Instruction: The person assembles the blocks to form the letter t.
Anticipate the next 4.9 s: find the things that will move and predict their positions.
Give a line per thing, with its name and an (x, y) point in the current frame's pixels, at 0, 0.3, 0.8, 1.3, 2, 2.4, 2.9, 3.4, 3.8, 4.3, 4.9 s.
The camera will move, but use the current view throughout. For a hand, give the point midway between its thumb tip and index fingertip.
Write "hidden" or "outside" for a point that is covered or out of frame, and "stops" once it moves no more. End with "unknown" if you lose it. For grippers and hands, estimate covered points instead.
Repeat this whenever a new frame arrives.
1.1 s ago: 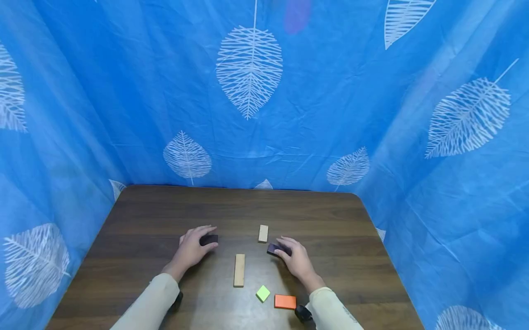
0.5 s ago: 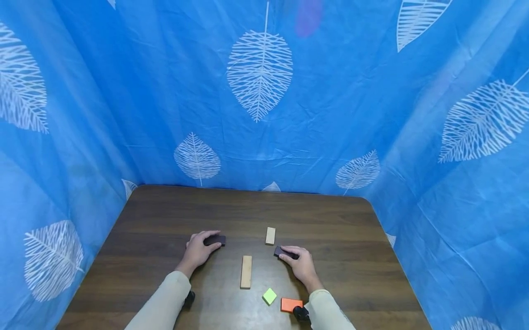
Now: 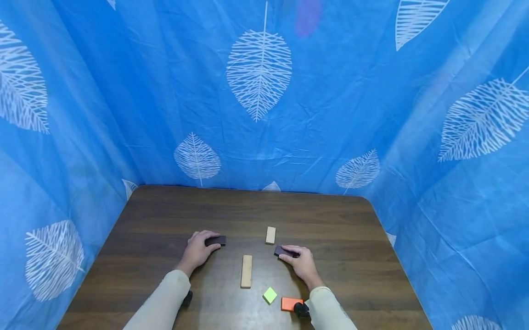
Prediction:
dark purple block: (216, 240) (221, 241) (234, 248) (238, 249) stops
dark purple block: (283, 251) (284, 252) (284, 251) (284, 252) (284, 251) (285, 251) (285, 252) (275, 247) (258, 250) stops
left hand: (220, 241) (226, 242) (239, 249) (244, 251) (249, 253) stops
right hand: (282, 253) (282, 254) (282, 252) (283, 253) (282, 253) (285, 251) (284, 254) (275, 249) (257, 252) (252, 254) (252, 258)

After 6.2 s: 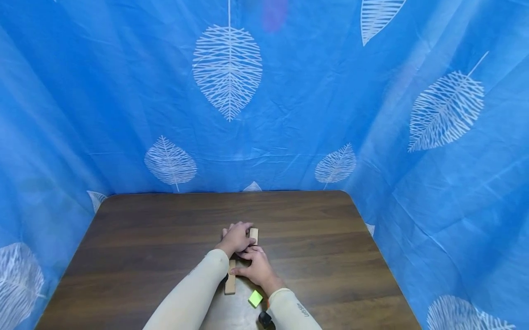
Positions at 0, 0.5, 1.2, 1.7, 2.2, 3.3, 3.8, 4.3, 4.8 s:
short light wooden block: (254, 236) (255, 235) (229, 237) stops
lime green square block: (255, 298) (255, 298) (255, 298) (255, 298) (255, 298) (255, 298) (255, 298) (254, 298) (243, 300)
left hand: (255, 233) (256, 235) (229, 236) (229, 239) (229, 238) (231, 255) stops
right hand: (234, 264) (235, 265) (234, 263) (234, 262) (234, 262) (235, 261) (253, 286) (251, 305) (241, 305)

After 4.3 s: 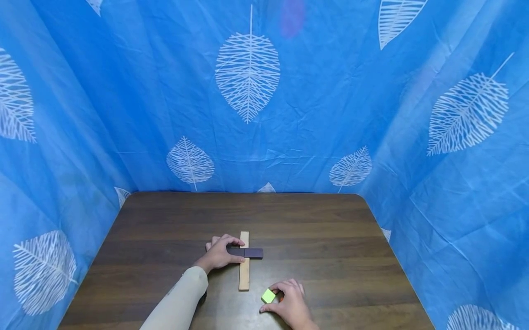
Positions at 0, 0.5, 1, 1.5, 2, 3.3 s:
lime green square block: (268, 296) (257, 298) (243, 299) stops
right hand: (265, 302) (255, 302) (240, 305) (241, 303) (247, 301) (287, 306)

